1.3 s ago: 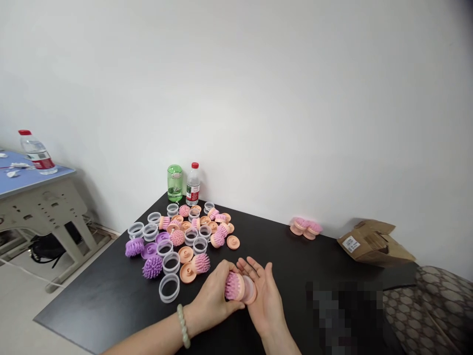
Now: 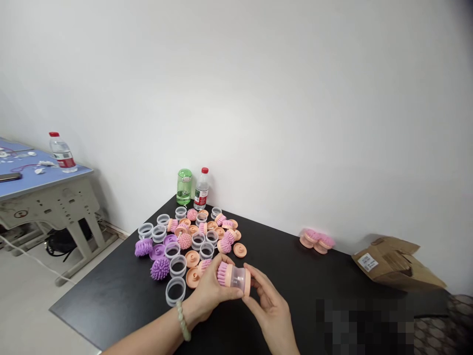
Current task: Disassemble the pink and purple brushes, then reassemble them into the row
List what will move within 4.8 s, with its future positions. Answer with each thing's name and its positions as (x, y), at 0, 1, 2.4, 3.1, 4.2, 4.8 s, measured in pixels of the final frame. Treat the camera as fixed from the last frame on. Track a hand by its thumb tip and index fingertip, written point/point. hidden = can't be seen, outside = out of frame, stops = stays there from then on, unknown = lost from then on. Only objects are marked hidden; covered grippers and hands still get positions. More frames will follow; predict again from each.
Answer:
assembled pink brush: (234, 277) (239, 291) hidden (292, 232) stops
pink brush head: (205, 266) (205, 266) (205, 266) hidden (222, 269) (248, 277)
clear plastic brush body: (207, 250) (207, 250) (207, 250) hidden (208, 253) (231, 275)
peach round cap: (239, 249) (239, 249) (239, 249) (241, 263) (245, 267) (245, 267)
left hand: (248, 297)/(233, 270) (251, 308)/(241, 281) (245, 307)/(251, 293) (221, 270)/(223, 265) (202, 251)/(207, 253) (238, 294)/(233, 260)
right hand: (244, 292)/(247, 268) (248, 280)/(243, 296) unknown

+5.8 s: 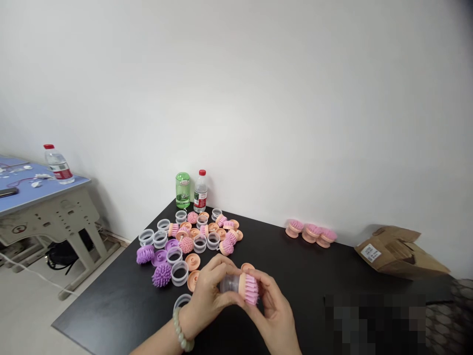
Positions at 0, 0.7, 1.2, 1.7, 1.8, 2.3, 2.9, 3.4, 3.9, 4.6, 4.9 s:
pink brush head: (248, 288) (254, 287) (260, 279) (254, 280) (252, 280) (249, 286) (244, 288) (263, 269) (257, 272) (240, 275) (230, 262)
clear plastic brush body: (231, 286) (237, 288) (243, 277) (238, 279) (236, 279) (238, 280) (231, 282) (248, 265) (243, 268) (240, 273) (238, 275)
clear plastic brush body: (183, 305) (183, 305) (183, 305) (183, 305) (183, 305) (183, 305) (183, 305) (182, 308) (201, 280) (202, 266) (202, 266)
clear plastic brush body: (180, 273) (180, 273) (180, 273) (180, 273) (180, 273) (180, 273) (180, 273) (180, 273) (183, 262) stops
left hand: (246, 308)/(241, 277) (239, 313)/(239, 263) (246, 302)/(246, 259) (248, 295)/(244, 269) (244, 287)/(242, 274) (234, 283)/(254, 279) (230, 288)/(236, 286) (187, 304)/(187, 287) (196, 285)/(206, 267) (244, 288)/(244, 266) (241, 277)/(235, 253)
right hand: (241, 298)/(246, 276) (256, 288)/(247, 273) (260, 277)/(256, 269) (251, 282)/(254, 267) (250, 282)/(253, 268) (251, 271)/(247, 272) (244, 278)/(244, 276) (260, 272)/(265, 263) (255, 275)/(261, 264) (253, 276)/(257, 261) (245, 276)/(249, 259)

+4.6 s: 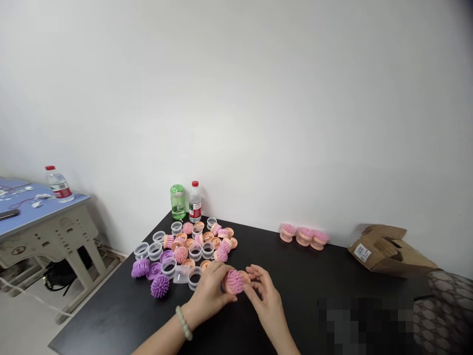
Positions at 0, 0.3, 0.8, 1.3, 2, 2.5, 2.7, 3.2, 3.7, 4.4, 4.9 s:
pink brush head: (234, 282) (220, 268) (218, 264) (222, 271) (220, 275) (220, 274) (221, 273) (228, 291) (222, 275) (227, 282) (259, 248)
clear plastic brush body: (232, 280) (229, 281) (228, 274) (234, 281) (233, 287) (229, 287) (230, 285) (244, 296) (235, 278) (237, 281) (259, 256)
peach round cap: (245, 277) (243, 279) (242, 283) (245, 290) (246, 298) (238, 301) (241, 296) (253, 300) (244, 280) (242, 281) (258, 261)
left hand: (236, 295)/(236, 272) (230, 282)/(226, 260) (224, 270)/(220, 265) (227, 286)/(229, 268) (223, 303)/(231, 280) (223, 282)/(233, 285) (226, 285)/(231, 284) (242, 318)/(239, 293) (238, 298)/(230, 272) (237, 296)/(233, 275) (229, 302)/(236, 268)
right hand: (245, 282)/(250, 267) (239, 283)/(243, 266) (244, 289)/(244, 268) (237, 303)/(248, 276) (240, 316)/(243, 285) (241, 311)/(234, 296) (241, 308)/(238, 286) (253, 287)/(246, 301) (246, 286)/(243, 273) (244, 291)/(235, 269) (260, 257)/(262, 247)

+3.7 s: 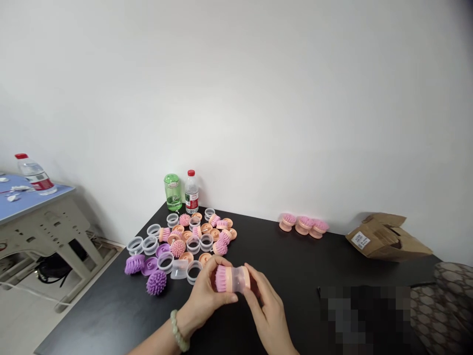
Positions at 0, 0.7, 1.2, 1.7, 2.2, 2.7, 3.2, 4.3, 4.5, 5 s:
pink brush head: (224, 279) (228, 282) (259, 240) (276, 218) stops
clear plastic brush body: (238, 279) (240, 280) (259, 248) (267, 235) (274, 224) stops
peach round cap: (247, 279) (244, 279) (258, 252) (273, 225) stops
clear plastic brush body: (194, 271) (194, 271) (194, 271) (194, 271) (194, 271) (193, 278) (213, 277) (222, 289) (224, 291) (223, 294)
pink brush head: (220, 248) (220, 248) (220, 248) (220, 248) (216, 252) (233, 278) (244, 277) (238, 288) (240, 291) (239, 299)
left hand: (241, 299)/(231, 270) (238, 293)/(234, 271) (230, 298)/(237, 264) (246, 306)/(250, 282) (262, 313)/(261, 307) (195, 294)/(195, 267) (210, 289)/(219, 265) (233, 307)/(227, 279) (236, 311)/(229, 284) (234, 307)/(232, 286)
right hand: (248, 285)/(245, 270) (246, 287)/(236, 265) (260, 249)/(261, 238) (273, 223)/(277, 220) (225, 258)/(213, 243) (233, 282)/(235, 270) (246, 279)/(244, 265) (240, 299)/(237, 277) (238, 301)/(238, 277) (238, 306)/(235, 289)

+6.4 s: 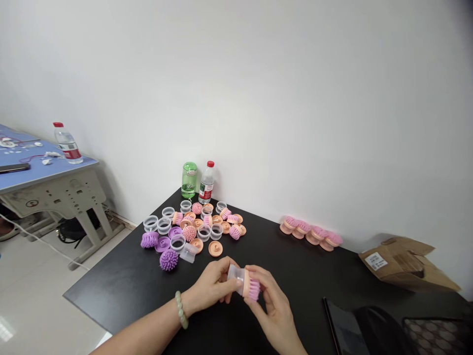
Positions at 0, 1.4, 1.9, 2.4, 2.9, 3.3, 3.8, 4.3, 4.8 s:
clear plastic brush body: (236, 278) (235, 275) (234, 280) (212, 234) (218, 247) (233, 267) (233, 270) (233, 273) (239, 281)
pink brush head: (251, 286) (250, 277) (247, 280) (205, 234) (207, 240) (221, 261) (222, 265) (221, 266) (226, 276)
peach round cap: (215, 248) (215, 248) (215, 248) (215, 248) (226, 258) (243, 272) (242, 275) (241, 278) (248, 285)
left hand: (246, 281)/(240, 278) (245, 285)/(240, 269) (231, 289)/(242, 279) (215, 245)/(204, 228) (216, 252)/(209, 233) (237, 285)/(228, 258) (237, 290)/(228, 261) (237, 290)/(229, 264) (243, 307)/(236, 271)
right hand: (249, 293)/(248, 277) (251, 284)/(249, 268) (241, 284)/(249, 268) (227, 259)/(230, 247) (226, 266)/(224, 253) (239, 280)/(242, 264) (241, 282)/(241, 261) (243, 287)/(240, 262) (246, 278)/(243, 286)

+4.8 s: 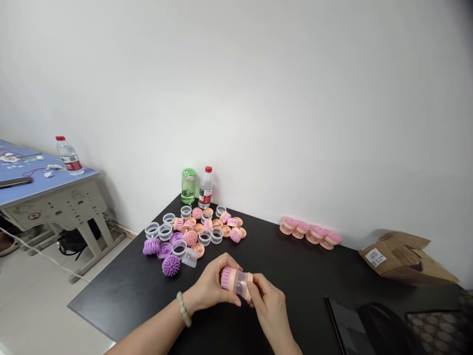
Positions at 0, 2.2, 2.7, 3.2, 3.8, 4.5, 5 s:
clear plastic brush body: (241, 283) hidden hidden hidden (272, 224) stops
pink brush head: (228, 279) hidden hidden (274, 219) stops
peach round cap: (250, 287) hidden hidden (271, 228) stops
pink brush head: (235, 235) (235, 235) (235, 235) (235, 235) (234, 237) (222, 254) (226, 262)
clear plastic brush body: (216, 236) (216, 236) (216, 236) (216, 236) (216, 236) (216, 236) (223, 244)

